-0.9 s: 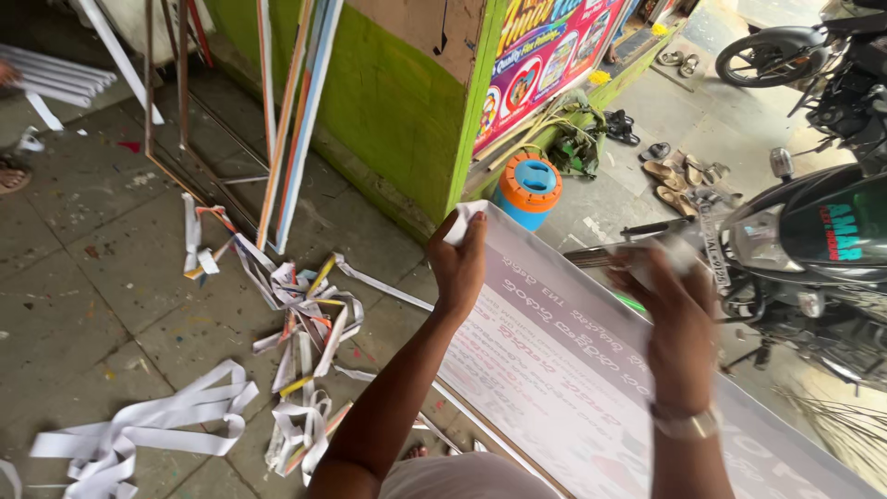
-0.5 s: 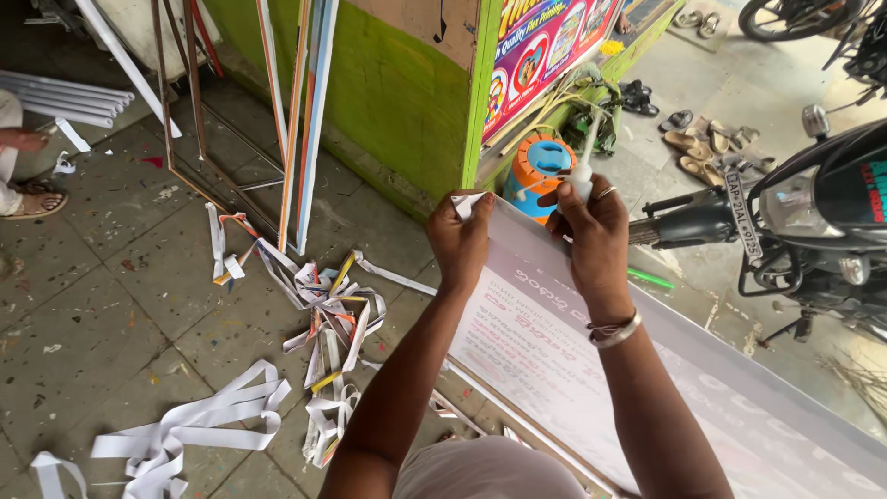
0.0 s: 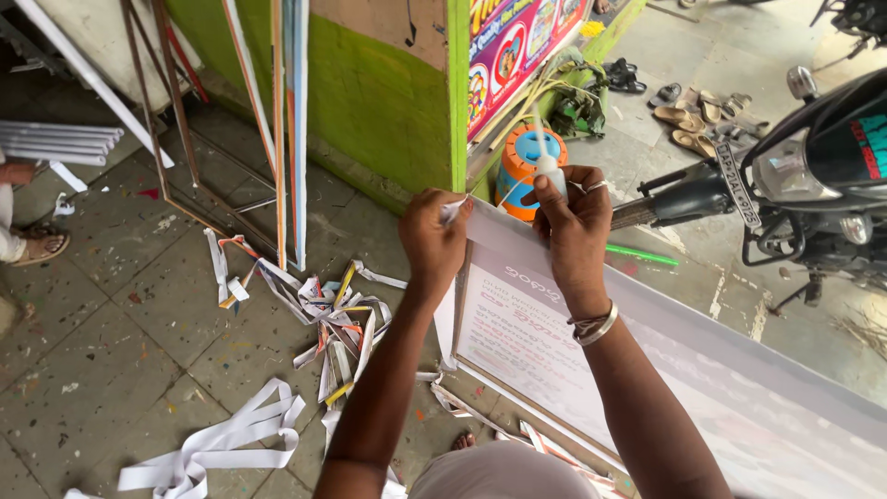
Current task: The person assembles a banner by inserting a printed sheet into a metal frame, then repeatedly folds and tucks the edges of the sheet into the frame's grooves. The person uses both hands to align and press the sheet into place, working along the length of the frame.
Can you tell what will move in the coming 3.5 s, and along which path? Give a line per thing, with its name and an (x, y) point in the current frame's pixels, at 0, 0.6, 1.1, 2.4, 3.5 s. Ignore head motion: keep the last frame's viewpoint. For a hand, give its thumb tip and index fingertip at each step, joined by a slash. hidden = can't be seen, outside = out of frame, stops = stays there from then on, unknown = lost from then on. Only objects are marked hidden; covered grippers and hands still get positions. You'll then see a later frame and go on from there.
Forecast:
metal frame with printed banner sheet: (679, 381) (669, 378) (669, 375) (644, 397) (593, 399)
small white glue bottle with nozzle: (550, 176) (530, 202) (553, 185) (612, 268) outside
left hand: (465, 207)/(461, 200) (454, 201)/(458, 202) (478, 224)/(459, 221) (398, 208)/(386, 182) (497, 306)/(505, 293)
right hand: (542, 175)/(547, 176) (515, 201)/(519, 195) (546, 179)/(557, 190) (593, 272)/(630, 268) outside

